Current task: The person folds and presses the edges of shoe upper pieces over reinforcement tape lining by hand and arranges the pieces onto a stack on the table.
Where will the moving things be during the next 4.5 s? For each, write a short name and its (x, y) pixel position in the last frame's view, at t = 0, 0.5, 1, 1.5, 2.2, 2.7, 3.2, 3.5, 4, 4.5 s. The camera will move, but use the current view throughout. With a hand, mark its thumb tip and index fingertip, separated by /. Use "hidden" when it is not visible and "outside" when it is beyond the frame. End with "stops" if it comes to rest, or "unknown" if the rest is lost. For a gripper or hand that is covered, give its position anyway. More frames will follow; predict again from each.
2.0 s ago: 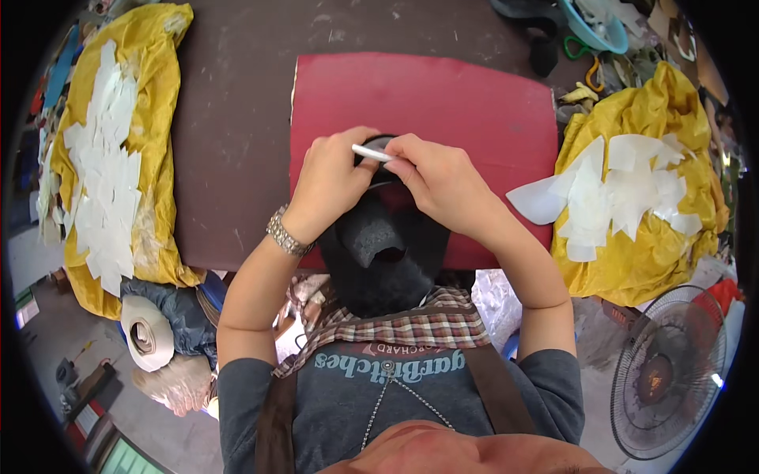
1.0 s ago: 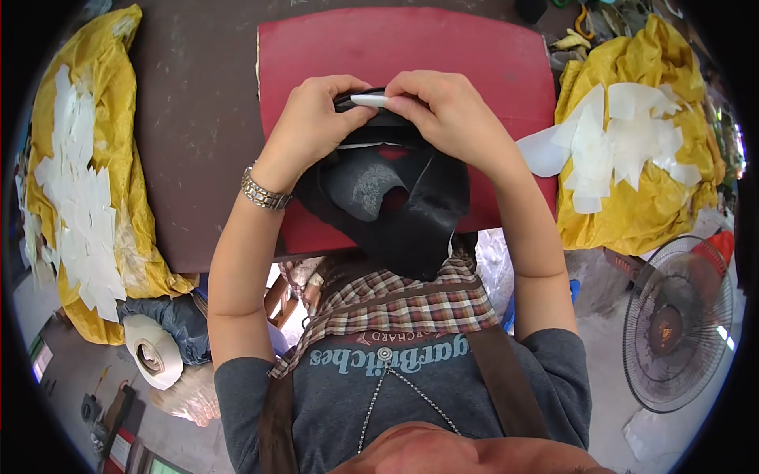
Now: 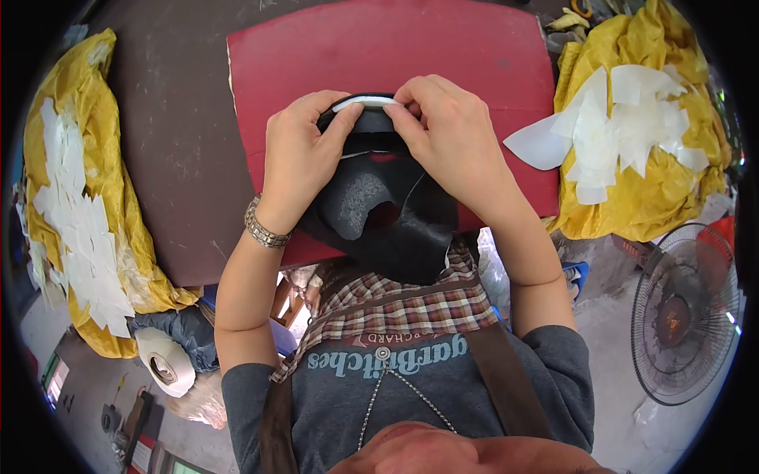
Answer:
black shoe upper with white toe lining: (379, 204) (385, 201) (379, 198) (437, 108) (370, 144) (405, 132) (410, 100) (350, 97) (258, 96) (303, 117)
white reinforcement strip: (363, 102) (364, 107) (364, 110) (485, 113) (419, 241) (424, 232) hidden hidden hidden hidden
left hand: (355, 106)/(349, 99) (355, 115)/(351, 103) (356, 115)/(355, 99) (446, 82)/outside (416, 259)/(403, 243) (422, 251)/(412, 229) (387, 151)/(396, 136) (312, 126)/(341, 102) (192, 104)/(231, 81) (351, 219)/(356, 184)
right hand: (395, 108)/(410, 105) (396, 104)/(413, 103) (402, 112)/(415, 113) (461, 36)/(411, 32) (442, 230)/(434, 199) (457, 233)/(460, 223) (414, 180)/(466, 27) (336, 224)/(342, 76) (309, 221)/(302, 21) (417, 104)/(417, 68)

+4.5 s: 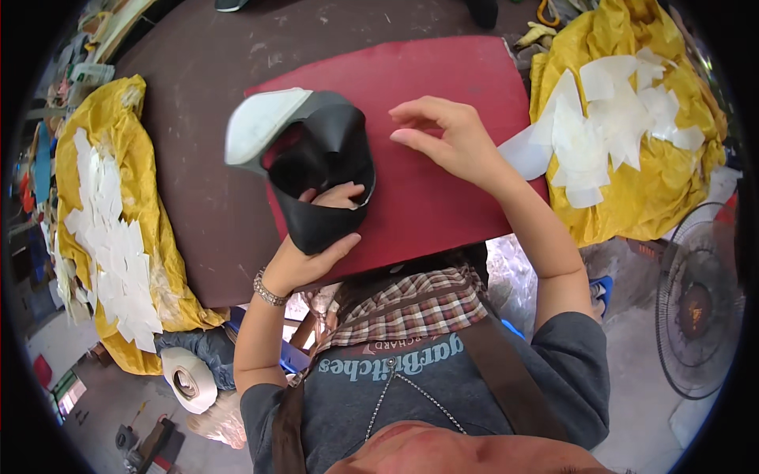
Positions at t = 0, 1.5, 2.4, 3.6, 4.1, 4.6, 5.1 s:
black shoe upper with white toe lining: (311, 160) (319, 217) (340, 224) (348, 180) (323, 143) (303, 152) (305, 156)
left hand: (357, 244)/(358, 213) (288, 294)/(302, 268) (300, 157)/(307, 114) (410, 268)/(380, 214) (302, 236)/(297, 204) (312, 244)/(310, 213) (314, 241)/(309, 209)
right hand: (399, 140)/(395, 110) (305, 201)/(293, 177) (352, 218)/(334, 208) (365, 210)/(372, 209) (343, 181)/(342, 147) (311, 175)/(328, 174) (320, 182)/(327, 150)

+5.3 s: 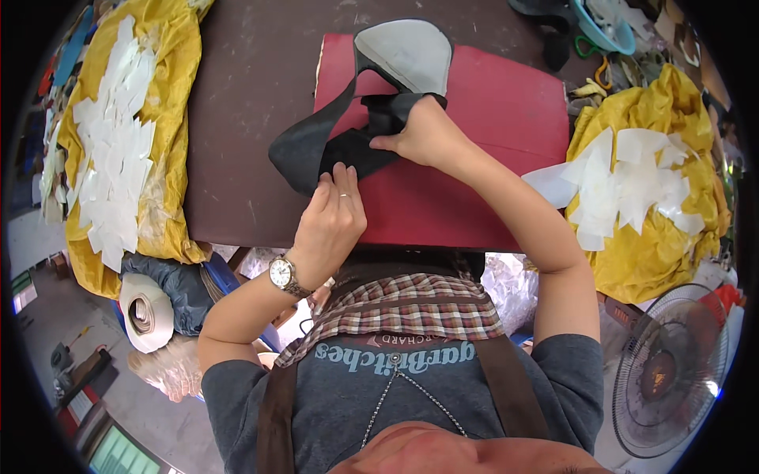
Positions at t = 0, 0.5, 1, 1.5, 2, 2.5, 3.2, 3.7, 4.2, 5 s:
black shoe upper with white toe lining: (356, 113) (362, 113) (397, 106) (438, 163) (434, 170) (433, 182) (363, 108) (369, 92) (393, 101) (408, 100)
left hand: (341, 198)/(347, 165) (346, 193)/(361, 153) (428, 211)/(469, 165) (421, 154)/(423, 119) (392, 128)/(375, 141) (418, 117)/(440, 93) (323, 148)/(309, 163) (305, 54)/(303, 46) (384, 17)/outside (338, 96)/(342, 93)
right hand: (373, 145)/(381, 119) (402, 121)/(408, 102) (415, 98)/(423, 106) (456, 132)/(456, 123) (436, 120)/(462, 127) (455, 138)/(462, 120) (414, 96)/(410, 76) (301, 166)/(306, 91) (455, 117)/(473, 91) (446, 165)/(470, 145)

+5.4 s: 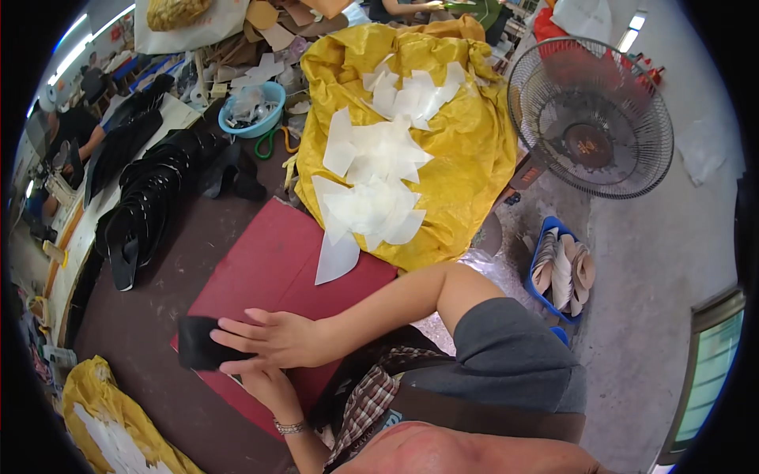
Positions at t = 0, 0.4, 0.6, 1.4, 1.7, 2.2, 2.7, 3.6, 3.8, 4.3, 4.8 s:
black shoe upper with white toe lining: (211, 344) (250, 338) (258, 337) (265, 341) (265, 342) (273, 349) (261, 349) (237, 382) (263, 385) (279, 381) (214, 379)
left hand: (259, 352)/(250, 346) (240, 359)/(238, 361) (247, 349)/(243, 345) (313, 377)/(298, 345) (322, 393)/(306, 367) (259, 353)/(225, 348) (351, 367)/(313, 340) (223, 387)/(210, 385) (236, 364)/(230, 375) (251, 380)/(250, 394) (171, 414)/(178, 421)
right hand: (260, 353)/(226, 354) (278, 315)/(257, 274) (297, 313)/(270, 285) (341, 345)/(292, 319) (357, 368)/(301, 349) (242, 333)/(219, 321) (243, 330)/(228, 319) (218, 365)/(222, 357) (237, 353)/(250, 351) (285, 349)/(310, 354) (199, 361)/(218, 349)

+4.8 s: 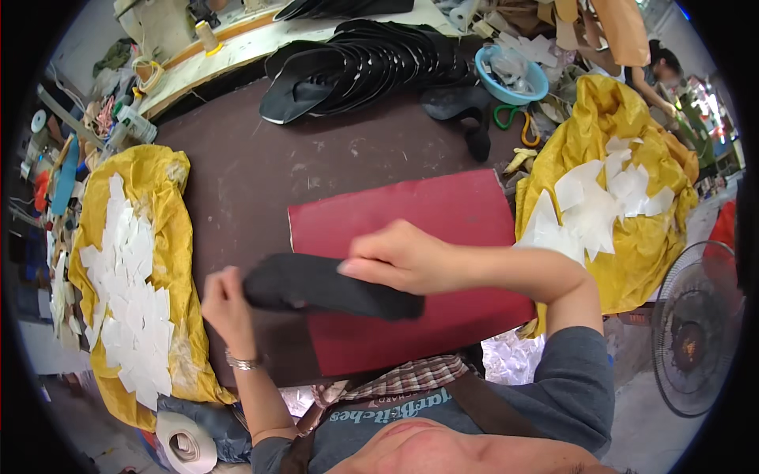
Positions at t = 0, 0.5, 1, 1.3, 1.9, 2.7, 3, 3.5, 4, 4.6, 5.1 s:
black shoe upper with white toe lining: (330, 287) (293, 95) (302, 85) (302, 85) (302, 85) (277, 43) (275, 69) (282, 78) stops
black shoe upper piece with gray glue marks: (460, 111) (460, 111) (460, 111) (405, 165) (331, 178) stops
nested stack of black shoe uppers: (368, 69) (368, 69) (368, 69) (368, 69) (368, 69) (362, 60) (353, 76) stops
left hand: (234, 270)/(233, 280) (296, 303)/(277, 288) (296, 299)/(277, 285) (296, 295)/(279, 282) (274, 244)/(260, 224) (358, 44)/(346, 39) (347, 75)/(334, 70) (285, 144)/(268, 125) (281, 144)/(271, 133) (282, 144)/(271, 134) unknown
right hand: (347, 272)/(369, 271) (317, 134)/(340, 107) (405, 121)/(403, 112) (408, 201)/(406, 192) (451, 65)/(474, 52) (380, 27)/(397, 35) (387, 38)/(391, 31) (459, 117)/(447, 97) (449, 115)/(444, 89) (440, 103)/(439, 75) (418, 90)/(445, 84)

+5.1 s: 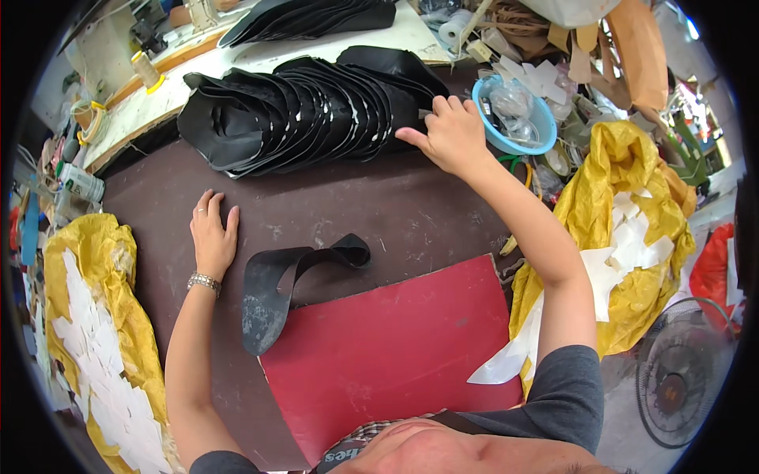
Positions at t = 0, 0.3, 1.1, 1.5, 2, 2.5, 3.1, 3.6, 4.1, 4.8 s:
black shoe upper piece with gray glue marks: (285, 282) (285, 282) (285, 282) (285, 282) (287, 243) (318, 276) (314, 298) stops
right hand: (398, 141)/(433, 127) (389, 120)/(433, 122) (402, 104)/(395, 91) (392, 113)/(393, 104) (368, 121)/(394, 105) (372, 114)/(395, 106) (374, 117)/(351, 109) (333, 117)/(351, 112) (339, 122)/(319, 106) (312, 112)/(316, 95)

